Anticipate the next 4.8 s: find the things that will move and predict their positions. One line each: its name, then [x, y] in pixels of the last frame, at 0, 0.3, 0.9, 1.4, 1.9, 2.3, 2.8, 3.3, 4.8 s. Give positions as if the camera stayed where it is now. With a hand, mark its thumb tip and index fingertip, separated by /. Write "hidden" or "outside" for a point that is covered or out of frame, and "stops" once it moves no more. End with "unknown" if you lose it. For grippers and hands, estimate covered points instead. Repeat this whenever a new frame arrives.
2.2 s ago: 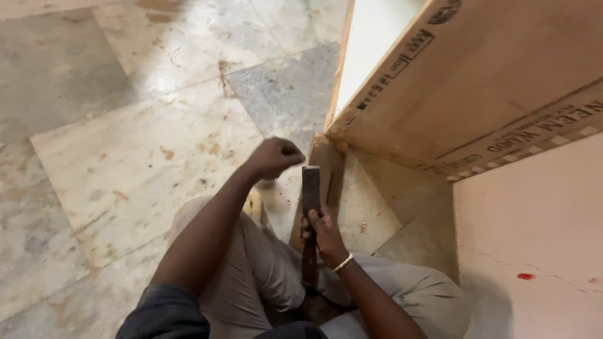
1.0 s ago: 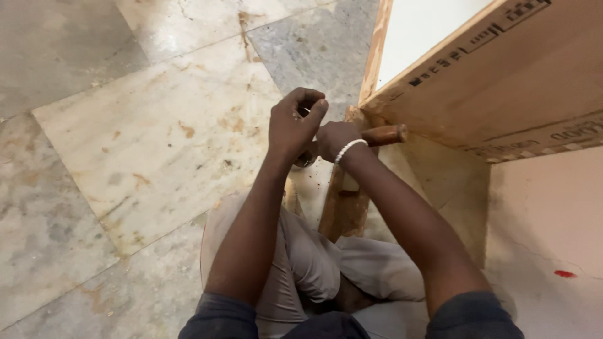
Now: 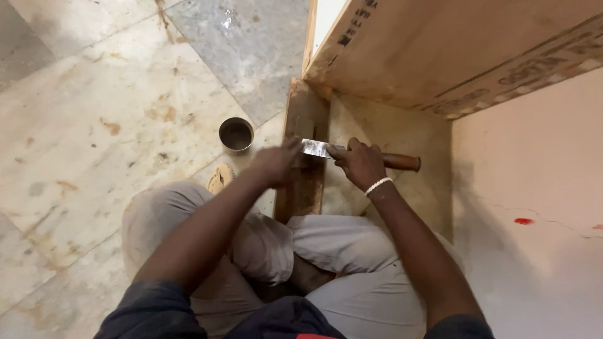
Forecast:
wide chisel with wooden handle: [358, 155] [358, 147] [352, 158] [357, 159] [361, 162] [357, 173] [357, 173] [361, 186] [344, 144]
left hand: [297, 175]/[301, 142] [309, 190]/[307, 150] [307, 196]/[301, 153] [310, 204]/[304, 160] [313, 205]/[307, 160] [312, 220]/[299, 174] [320, 221]/[305, 170] [312, 230]/[306, 186] [311, 180]/[299, 134]
right hand: [337, 162]/[329, 149] [339, 156]/[326, 147] [323, 164]/[314, 156] [328, 170]/[320, 160] [330, 167]/[330, 162] [326, 185]/[318, 175] [326, 186]/[319, 174] [332, 194]/[325, 186] [324, 144]/[306, 135]

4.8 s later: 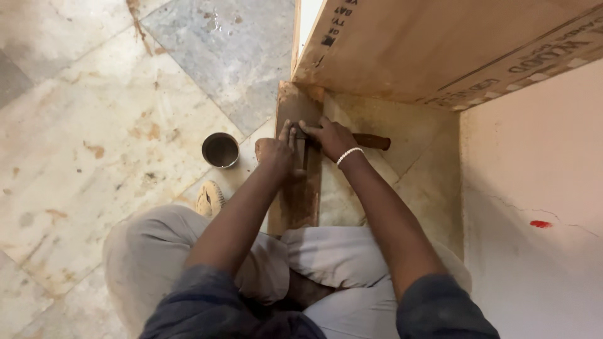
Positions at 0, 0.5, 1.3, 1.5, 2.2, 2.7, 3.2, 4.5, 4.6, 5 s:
wide chisel with wooden handle: [339, 137] [341, 155] [340, 152] [338, 155] [338, 148] [339, 157] [336, 139] [340, 158] [340, 172] [360, 165]
left hand: [304, 178]/[290, 127] [299, 202]/[288, 146] [299, 203]/[288, 145] [301, 200]/[289, 149] [300, 194]/[288, 138] [301, 199]/[287, 145] [300, 171]/[289, 120] [289, 191]/[290, 145] [291, 210]/[288, 163] [306, 206]/[300, 157]
right hand: [319, 136]/[299, 129] [324, 153]/[300, 147] [317, 152]/[298, 141] [321, 153]/[298, 143] [315, 141]/[301, 133] [318, 151]/[297, 142] [315, 134]/[299, 125] [311, 150]/[299, 145] [307, 159]/[315, 159] [313, 169]/[307, 141]

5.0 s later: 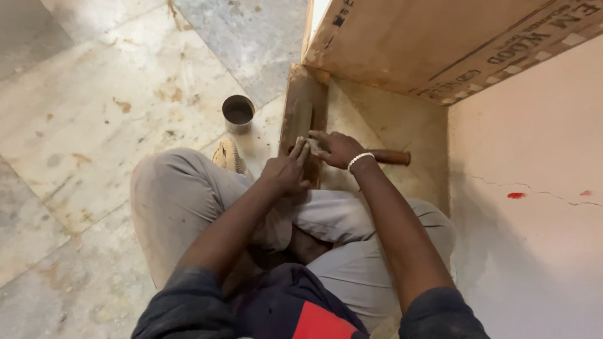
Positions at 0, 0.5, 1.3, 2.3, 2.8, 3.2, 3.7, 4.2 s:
wide chisel with wooden handle: [356, 153] [349, 138] [352, 147] [349, 141] [343, 125] [355, 145] [356, 131] [355, 155]
left hand: [307, 187]/[305, 143] [316, 167]/[305, 125] [310, 187]/[303, 143] [306, 175]/[298, 132] [311, 152]/[298, 110] [316, 179]/[306, 138] [319, 157]/[307, 115] [309, 183]/[310, 139]
right hand: [315, 154]/[311, 130] [316, 142]/[311, 124] [312, 155]/[306, 140] [309, 146]/[303, 131] [309, 124]/[305, 106] [316, 151]/[310, 136] [319, 131]/[316, 114] [323, 150]/[324, 153]

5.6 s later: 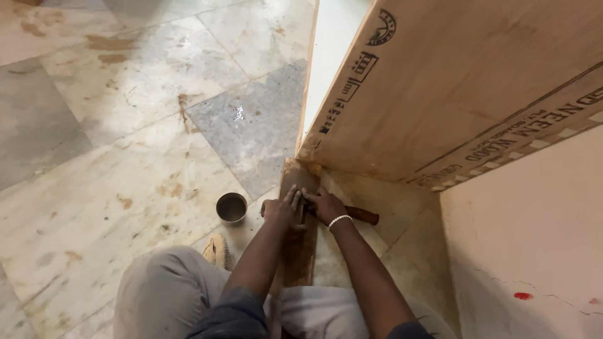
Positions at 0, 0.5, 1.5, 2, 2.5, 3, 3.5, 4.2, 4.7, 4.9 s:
wide chisel with wooden handle: [337, 208] [339, 239] [335, 227] [333, 217] [335, 227] [333, 218] [333, 229] [330, 205] [338, 244] [350, 242]
left hand: [306, 232]/[297, 190] [306, 267]/[295, 219] [300, 255]/[292, 208] [302, 247]/[293, 200] [301, 261]/[293, 212] [301, 247]/[294, 198] [302, 259]/[291, 212] [304, 230]/[292, 189] [302, 268]/[293, 221] [302, 265]/[302, 222]
right hand: [315, 206]/[303, 192] [320, 234]/[300, 220] [318, 225]/[298, 208] [315, 213]/[299, 201] [319, 224]/[299, 211] [315, 212]/[298, 199] [316, 224]/[297, 209] [315, 203]/[297, 189] [324, 239]/[299, 225] [324, 234]/[312, 218]

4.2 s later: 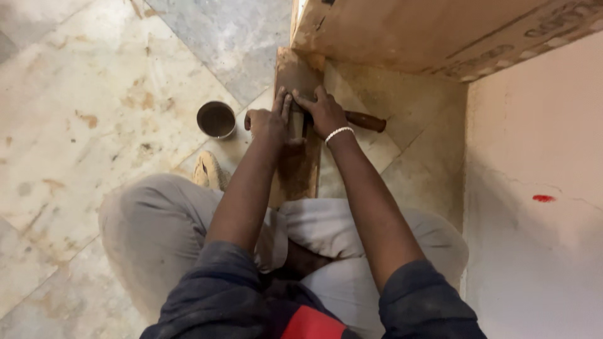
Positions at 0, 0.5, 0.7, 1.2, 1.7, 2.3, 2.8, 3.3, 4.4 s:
wide chisel with wooden handle: [335, 113] [344, 161] [359, 160] [359, 135] [352, 111] [361, 164] [345, 138] [342, 103] [351, 143]
left hand: [304, 147]/[286, 94] [302, 190]/[290, 138] [303, 188]/[301, 140] [315, 176]/[297, 124] [314, 140]/[297, 89] [302, 186]/[305, 141] [303, 167]/[293, 124] [309, 134]/[292, 85] [309, 175]/[297, 128]
right hand: [317, 111]/[293, 94] [328, 156]/[297, 140] [328, 151]/[313, 132] [315, 142]/[303, 122] [314, 111]/[304, 87] [322, 148]/[326, 142] [318, 140]/[304, 118] [321, 100]/[302, 85] [311, 150]/[300, 122]

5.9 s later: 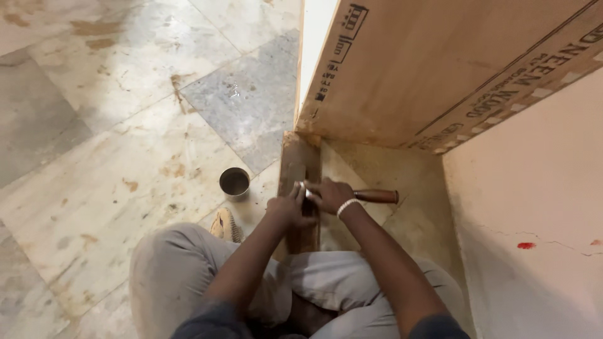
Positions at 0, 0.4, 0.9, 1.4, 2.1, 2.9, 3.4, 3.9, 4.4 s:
wide chisel with wooden handle: [348, 193] [348, 194] [350, 192] [346, 190] [355, 216] [303, 200] [299, 204] [303, 199] [311, 191]
left hand: [314, 224]/[300, 185] [310, 230]/[299, 188] [313, 221]/[303, 179] [304, 219]/[297, 178] [306, 232]/[302, 218] [303, 174]/[303, 165] [299, 178]/[299, 166] [290, 164]/[292, 157] [284, 157]/[285, 158]
right hand: [310, 198]/[305, 185] [310, 201]/[305, 187] [312, 195]/[308, 180] [306, 193]/[301, 181] [322, 230]/[310, 211] [306, 179]/[295, 183] [299, 185]/[287, 187] [298, 189]/[296, 194] [309, 180]/[303, 182]

